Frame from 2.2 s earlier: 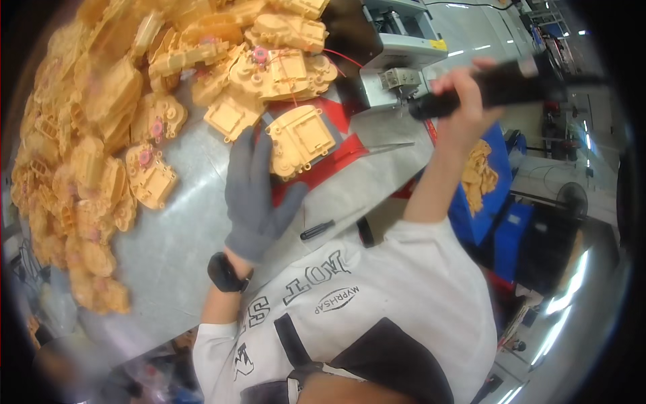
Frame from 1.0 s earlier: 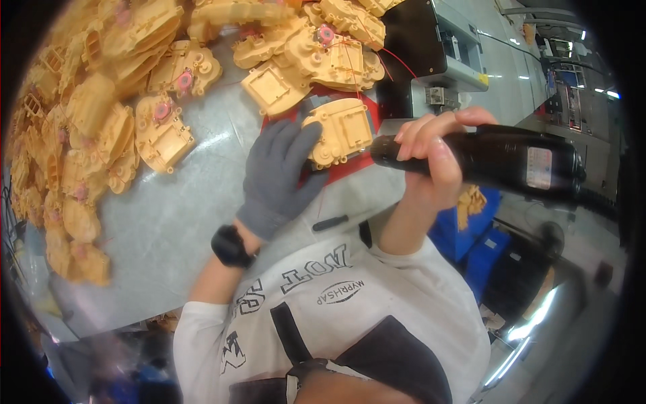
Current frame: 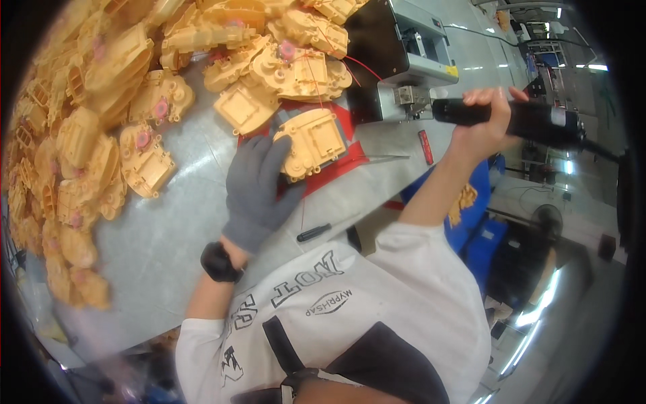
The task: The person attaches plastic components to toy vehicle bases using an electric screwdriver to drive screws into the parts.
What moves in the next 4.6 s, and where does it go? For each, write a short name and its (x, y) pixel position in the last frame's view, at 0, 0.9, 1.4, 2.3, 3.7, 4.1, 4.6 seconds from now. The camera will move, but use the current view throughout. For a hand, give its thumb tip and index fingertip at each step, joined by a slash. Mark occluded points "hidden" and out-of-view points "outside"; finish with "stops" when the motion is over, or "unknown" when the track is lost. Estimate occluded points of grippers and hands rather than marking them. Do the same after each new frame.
black electric screwdriver: (510, 118) (427, 228) (411, 172) (502, 163) (420, 76) (486, 113) (436, 44)
left hand: (294, 182)/(286, 140) (295, 187)/(289, 141) (299, 185)/(293, 139) (301, 184)/(285, 139) (304, 179)/(284, 132) (295, 180)/(272, 135) (293, 175)/(278, 136)
right hand: (496, 95)/(513, 90) (363, 221)/(430, 152) (341, 163)/(374, 122) (491, 146)/(515, 119) (341, 80)/(372, 48) (468, 97)/(475, 91) (407, 59)/(439, 53)

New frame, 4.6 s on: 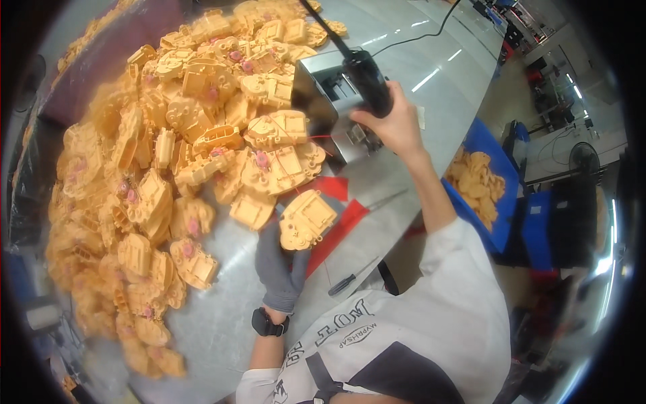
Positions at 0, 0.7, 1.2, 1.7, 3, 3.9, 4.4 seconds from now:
black electric screwdriver: (369, 85) (454, 120) (469, 186) (438, 184) (444, 190) (420, 171) (382, 193)
yellow plastic toy base: (307, 219) (299, 242) (317, 229) hidden hidden hidden hidden
yellow plastic toy base: (283, 167) (283, 167) (283, 167) (283, 167) (308, 219) stops
left hand: (303, 247)/(281, 223) outside/(430, 374) (318, 242)/(305, 194) outside (323, 237)/(297, 195) (316, 249)/(289, 221) (317, 250)/(292, 221)
right hand: (351, 115)/(378, 89) (431, 113)/(440, 101) (447, 187)/(456, 146) (421, 181)/(425, 158) (430, 190)/(433, 165) (387, 177)/(398, 131) (344, 205)/(349, 158)

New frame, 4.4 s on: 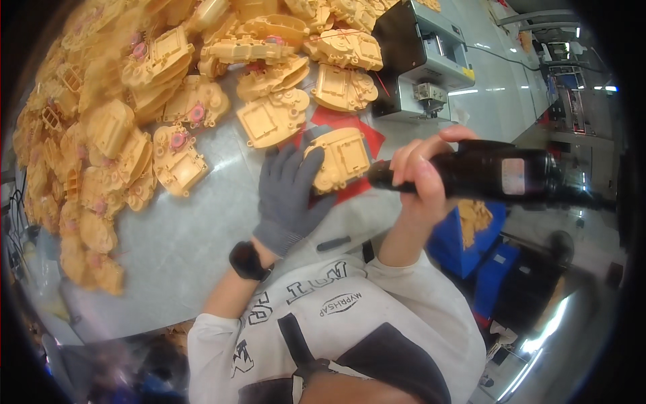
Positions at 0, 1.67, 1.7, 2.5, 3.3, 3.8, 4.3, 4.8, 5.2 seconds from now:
black electric screwdriver: (466, 172) (460, 213) (457, 216) (431, 195) (501, 150) (436, 107) (417, 96) (414, 99) (406, 367)
left hand: (328, 195)/(321, 152) (327, 193)/(317, 146) (327, 193)/(317, 145) (331, 192)/(319, 145) (328, 194)/(319, 148) (330, 192)/(313, 142) (327, 192)/(313, 142) (336, 189)/(302, 136) (330, 182)/(307, 135)
right hand: (421, 162)/(449, 119) (414, 214)/(460, 146) (405, 214)/(452, 145) (350, 190)/(386, 155) (479, 134)/(500, 108) (368, 108)/(394, 59) (347, 99)/(376, 65) (373, 87)/(396, 62) outside

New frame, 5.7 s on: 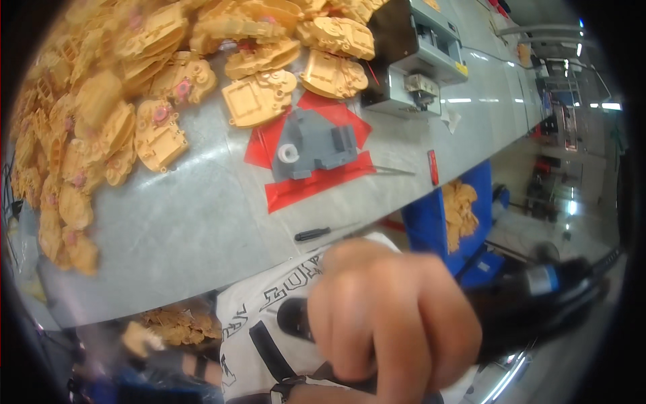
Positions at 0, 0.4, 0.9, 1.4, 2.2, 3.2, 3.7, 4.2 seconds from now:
black electric screwdriver: (464, 321) (467, 176) (492, 218) (495, 199) (434, 238) (388, 293) (375, 275) (504, 190)
yellow plastic toy base: (258, 97) (258, 97) (281, 92) (299, 126) (321, 138) (293, 148) (316, 146) (357, 143)
left hand: (130, 328)/(113, 316) (222, 338)/(189, 332) (284, 116)/(283, 74) (285, 149)/(288, 107) (316, 154)/(309, 121) (301, 176)/(274, 145) (305, 173)/(327, 134) (351, 169)/(361, 108)
right hand: (449, 388)/(434, 379) (498, 231)/(500, 203) (502, 259)/(515, 232) (491, 247)/(493, 221) (406, 253)/(410, 238) (393, 315)/(362, 301) (371, 301)/(350, 287) (484, 178)/(510, 142)

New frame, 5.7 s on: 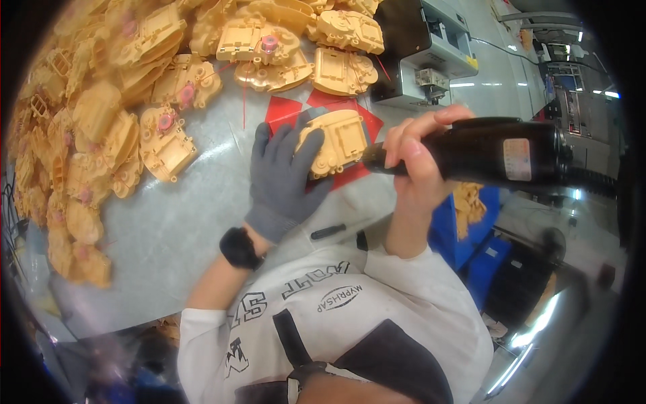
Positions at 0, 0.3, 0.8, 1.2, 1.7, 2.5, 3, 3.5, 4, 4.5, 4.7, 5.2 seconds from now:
black electric screwdriver: (469, 151) (470, 148) (503, 78) (524, 153) (493, 115) (439, 175) (424, 154) (500, 72) (457, 87) (429, 68) (427, 65) (434, 103)
left hand: (321, 178)/(319, 134) (323, 178)/(320, 133) (317, 177)/(315, 132) (322, 177)/(318, 132) (320, 177)/(315, 132) (328, 180)/(320, 132) (330, 176)/(318, 129) (324, 172)/(306, 123) (329, 172)/(309, 119) (329, 173)/(312, 118) (327, 168)/(308, 112) (336, 160)/(311, 119)
right hand: (407, 143)/(436, 103) (410, 140)/(440, 108) (485, 56)/(500, 52) (501, 118)/(530, 102) (472, 99)/(486, 83) (366, 174)/(404, 122) (337, 166)/(367, 117) (477, 54)/(488, 50) (378, 87)/(408, 37) (346, 82)/(374, 44) (339, 76)/(368, 44) (396, 95)/(426, 47)

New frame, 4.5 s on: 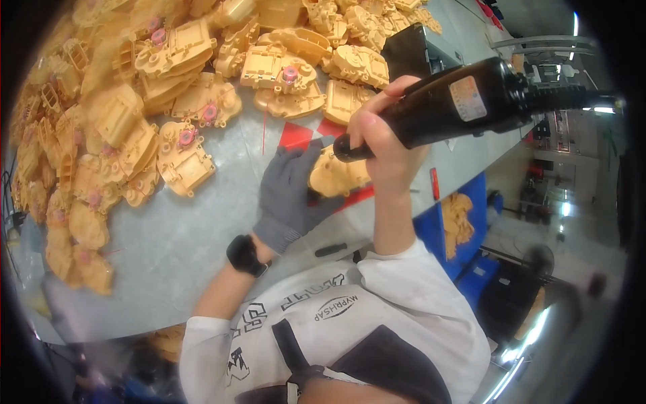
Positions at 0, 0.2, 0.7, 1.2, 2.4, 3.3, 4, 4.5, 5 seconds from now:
black electric screwdriver: (432, 109) (431, 107) (433, 137) (503, 186) (473, 218) (496, 127) (493, 118) (493, 131) (512, 62)
yellow plastic toy base: (339, 172) (336, 167) (342, 171) (162, 324) hidden hidden hidden hidden hidden
yellow plastic toy base: (93, 270) (93, 270) (93, 270) (93, 270) (309, 224) (343, 168) stops
left hand: (333, 194)/(322, 144) (331, 190)/(319, 139) (340, 183)/(320, 144) (163, 337)/(149, 334) (274, 236)/(274, 208) (333, 203)/(322, 158) (324, 198)/(319, 158) stops
right hand: (362, 117)/(388, 85) (358, 113)/(384, 85) (402, 130)/(429, 87) (508, 175)/(516, 154) (472, 209)/(481, 190) (485, 108)/(498, 105) (479, 100)/(490, 97) (489, 116)/(497, 99) (505, 41)/(516, 40)

